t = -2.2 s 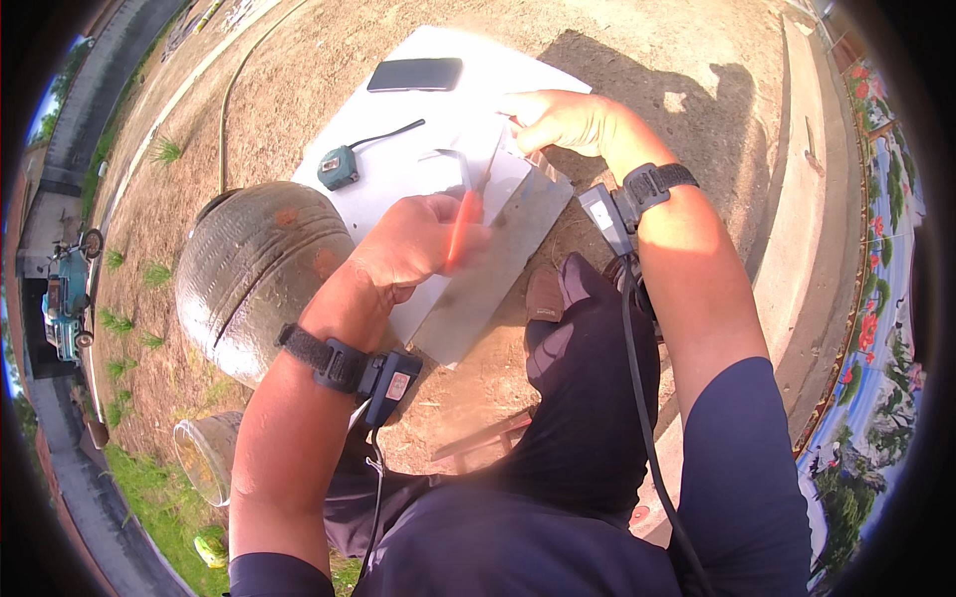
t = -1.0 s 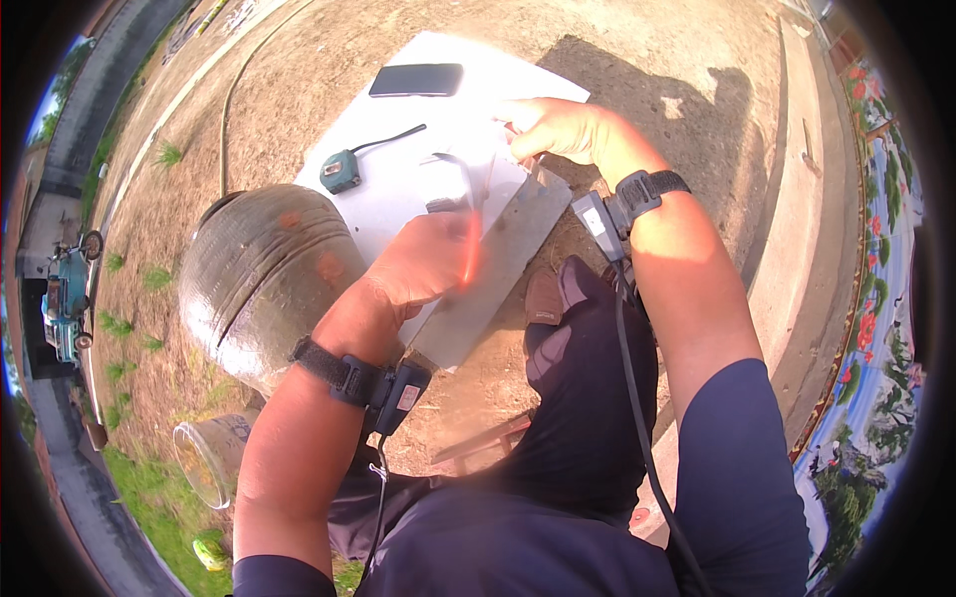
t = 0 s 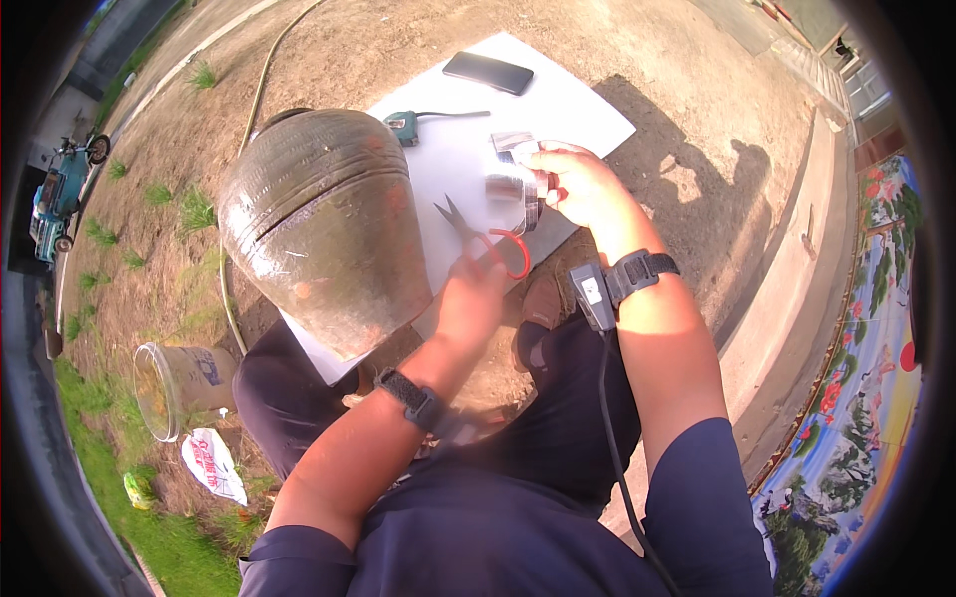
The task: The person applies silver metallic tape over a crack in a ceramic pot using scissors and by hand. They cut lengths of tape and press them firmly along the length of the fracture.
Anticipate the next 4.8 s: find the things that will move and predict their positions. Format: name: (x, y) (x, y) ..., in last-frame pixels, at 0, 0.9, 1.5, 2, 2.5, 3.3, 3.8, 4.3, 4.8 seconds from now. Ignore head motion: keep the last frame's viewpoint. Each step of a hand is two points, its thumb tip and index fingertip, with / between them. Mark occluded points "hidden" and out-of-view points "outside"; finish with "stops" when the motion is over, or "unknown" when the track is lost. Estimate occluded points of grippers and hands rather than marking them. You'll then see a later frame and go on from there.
roll of silver tape: (511, 167) (507, 166) (504, 162) (509, 161) (503, 165) (511, 162) (532, 126) (496, 148) (509, 157)
cut strip of silver tape: hidden (520, 182) (512, 182) (524, 201) (510, 251) (506, 339) (484, 381) (338, 374) (351, 467)
left hand: (495, 263)/(485, 249) (526, 203)/(506, 208) (506, 205)/(497, 214) (519, 227)/(505, 234) (506, 275)/(491, 284) (496, 358)/(482, 363) (460, 403)/(459, 398) (314, 385)/(321, 364) (332, 445)/(347, 431)
right hand: (529, 154)/(527, 154) (520, 151)/(507, 151) (522, 144)/(512, 151) (535, 135)/(520, 142) (517, 163)/(516, 163) (513, 164)/(515, 164) (541, 135)/(547, 119) (492, 163)/(491, 124) (377, 432)/(371, 426)

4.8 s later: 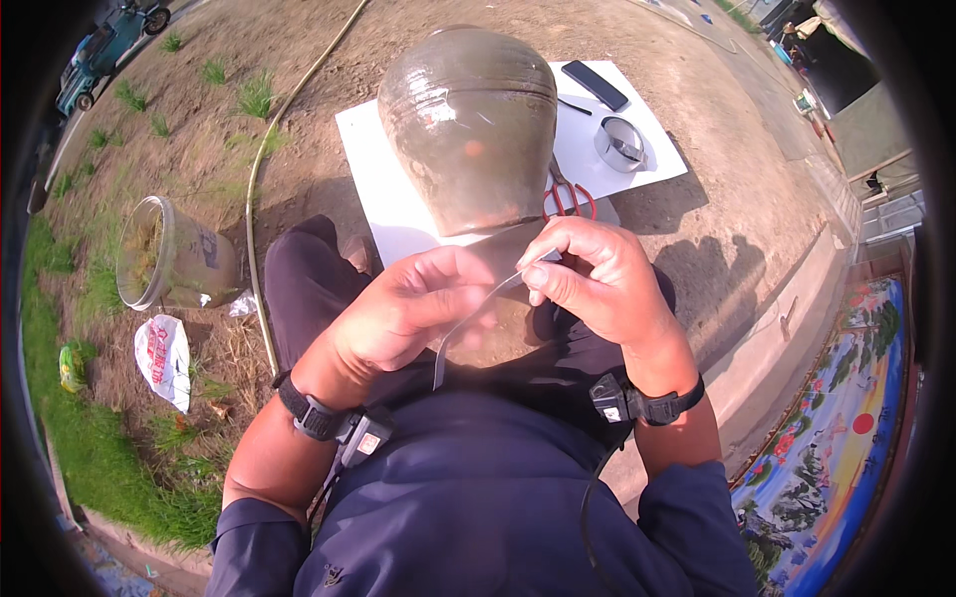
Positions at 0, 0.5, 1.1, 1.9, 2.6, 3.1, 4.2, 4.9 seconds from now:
cut strip of silver tape: (475, 312) (489, 316) (507, 277) (490, 276) (488, 279) (486, 282) (481, 282) (403, 253)
left hand: (470, 280)/(481, 276) (500, 300)/(501, 284) (497, 285)/(497, 284) (475, 274)/(486, 278) (471, 273)/(482, 277) (473, 280)/(480, 279) (476, 284)/(481, 282) (471, 290)/(469, 286)
right hand: (532, 272)/(525, 266) (522, 283)/(516, 286) (520, 279)/(518, 266) (514, 288)/(503, 265) (510, 289)/(502, 268) (507, 290)/(496, 271) (507, 288)/(496, 275) (495, 289)/(495, 276)

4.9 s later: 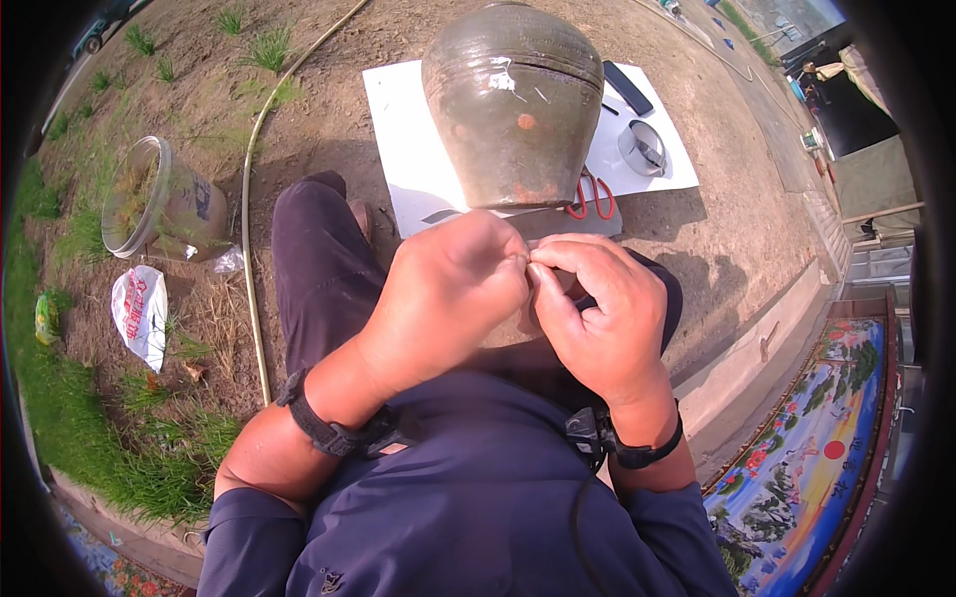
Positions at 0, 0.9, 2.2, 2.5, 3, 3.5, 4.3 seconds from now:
cut strip of silver tape: (448, 216) (445, 218) (451, 207) (483, 213) (459, 223) (555, 256) (713, 262)
left hand: (515, 265)/(511, 261) (517, 270)/(513, 262) (516, 266)/(513, 262) (508, 266)/(507, 266) (509, 266)/(508, 267) (433, 256)/(434, 254) (410, 252)/(415, 247)

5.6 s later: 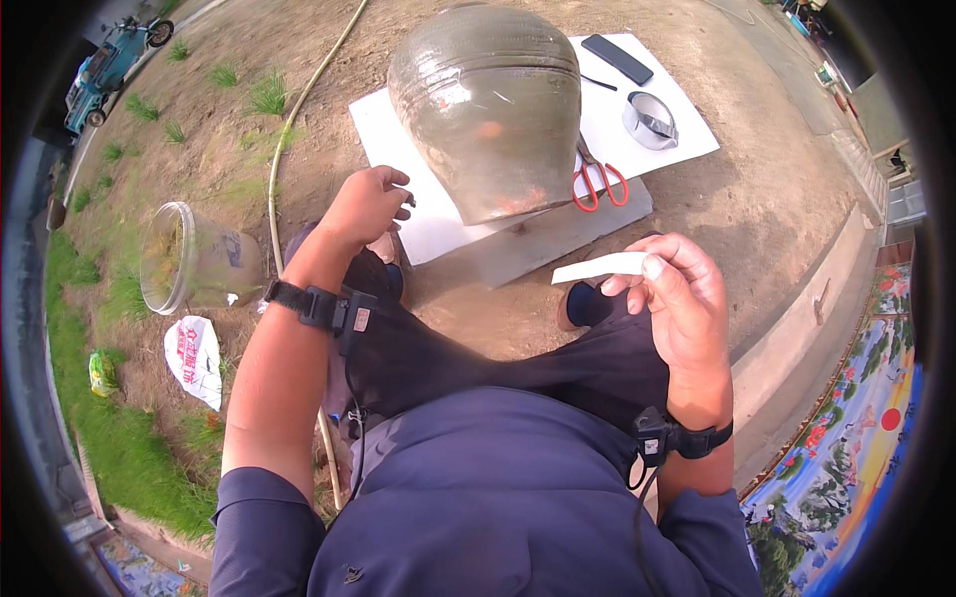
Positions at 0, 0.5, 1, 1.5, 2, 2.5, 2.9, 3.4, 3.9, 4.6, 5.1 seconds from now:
cut strip of silver tape: (600, 266) (586, 245) (585, 239) (545, 267) (542, 259) (515, 243) (518, 177) (521, 97) (517, 86) stops
left hand: (404, 190)/(407, 181) (388, 191)/(400, 178) (393, 133)/(383, 141) (546, 289)/(540, 252) (533, 273)/(531, 252) (484, 211)/(480, 171) (451, 168)/(451, 158) (457, 99)/(451, 96) (455, 88)/(448, 83) (451, 83)/(444, 81) (448, 83)/(440, 82)
right hand: (653, 254)/(633, 254) (623, 233)/(601, 240) (613, 229)/(596, 232) (558, 263)/(557, 263) (580, 273)/(561, 251) (561, 271)/(553, 270) (589, 190)/(580, 185) (585, 93)/(579, 94) (579, 82)/(575, 83) (573, 75)/(571, 76) (572, 75)/(569, 78)

